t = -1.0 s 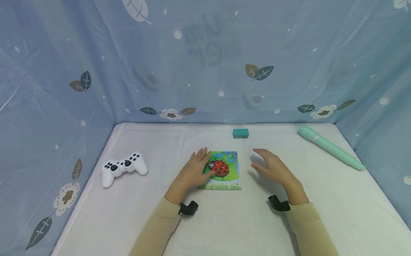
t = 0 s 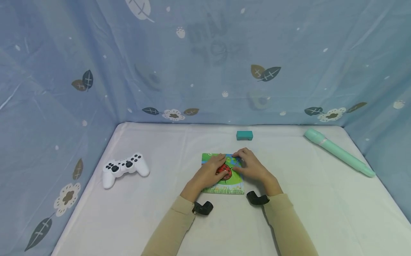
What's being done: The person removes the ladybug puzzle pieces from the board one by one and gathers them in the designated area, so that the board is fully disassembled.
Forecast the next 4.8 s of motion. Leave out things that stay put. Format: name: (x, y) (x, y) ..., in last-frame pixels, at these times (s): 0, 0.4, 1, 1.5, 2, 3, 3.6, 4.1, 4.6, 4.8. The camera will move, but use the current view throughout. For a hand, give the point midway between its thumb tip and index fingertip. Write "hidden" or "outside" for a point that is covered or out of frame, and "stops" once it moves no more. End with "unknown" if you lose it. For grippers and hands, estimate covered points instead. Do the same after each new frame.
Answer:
blue and green corner puzzle piece: (234, 159) (234, 159) (233, 161) (236, 160) (260, 159) (303, 163) stops
right hand: (234, 163) (233, 163) (235, 161) (239, 159) (264, 159) (308, 162) (308, 162) (303, 156) (264, 155) (247, 155)

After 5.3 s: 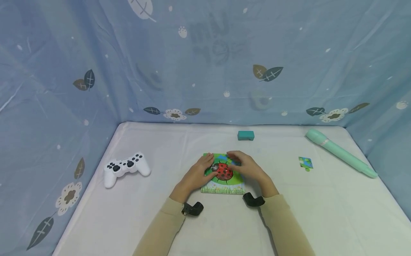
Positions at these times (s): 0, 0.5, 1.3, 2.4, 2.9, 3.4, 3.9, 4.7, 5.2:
blue, green and red edge puzzle piece: (222, 159) (222, 159) (221, 160) (222, 159) (225, 159) (238, 157) (267, 156) (286, 158) (286, 159)
right hand: (229, 160) (227, 162) (227, 162) (227, 161) (229, 160) (243, 157) (273, 157) (292, 159) (292, 160)

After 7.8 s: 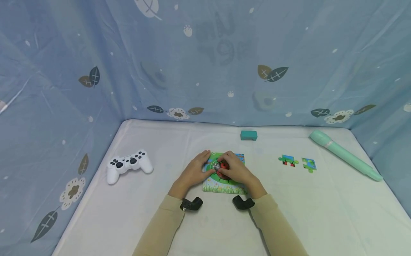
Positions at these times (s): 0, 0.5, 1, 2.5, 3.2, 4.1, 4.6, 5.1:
green corner puzzle piece with ladybug eye: (214, 159) (214, 160) (214, 158) (240, 156) (264, 156) stops
left hand: (214, 161) (214, 162) (214, 162) (213, 162) (214, 162) (213, 162) (218, 163) (229, 178)
right hand: (219, 167) (219, 166) (217, 159) (245, 156) (271, 155) (268, 155) (250, 163) (241, 172)

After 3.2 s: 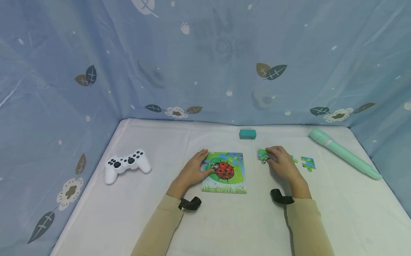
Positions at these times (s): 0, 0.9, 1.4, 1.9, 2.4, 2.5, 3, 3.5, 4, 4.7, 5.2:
left hand: (212, 161) (212, 161) (217, 163) (228, 178) unknown
right hand: (270, 155) (267, 154) (249, 163) (240, 172) (240, 173) (239, 173) (241, 172) (239, 171) (239, 171) (240, 169) (244, 170)

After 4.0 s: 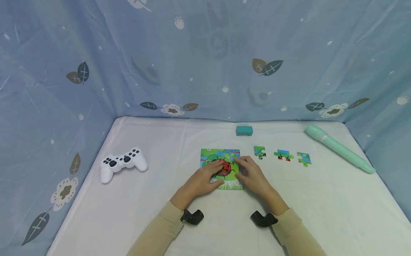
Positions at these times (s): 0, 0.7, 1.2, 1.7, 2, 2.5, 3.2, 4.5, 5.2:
red and lime green edge puzzle piece: (232, 168) (232, 166) (235, 166) (267, 166) (292, 170) (307, 174) stops
right hand: (235, 168) (237, 166) (241, 166) (274, 166) (299, 171) (314, 175) (314, 175) (263, 174) (223, 165)

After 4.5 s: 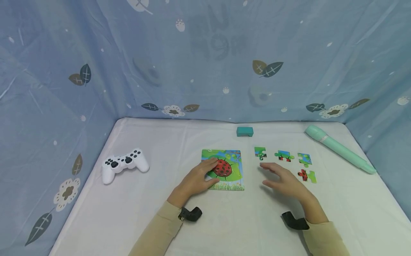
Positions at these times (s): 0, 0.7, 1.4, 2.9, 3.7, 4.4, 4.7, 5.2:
red black-spotted puzzle piece: (222, 169) (222, 169) (223, 168) (230, 164) (276, 169) (287, 170) stops
right hand: (263, 174) (224, 166) (222, 169) (233, 163) (279, 167) (290, 170) stops

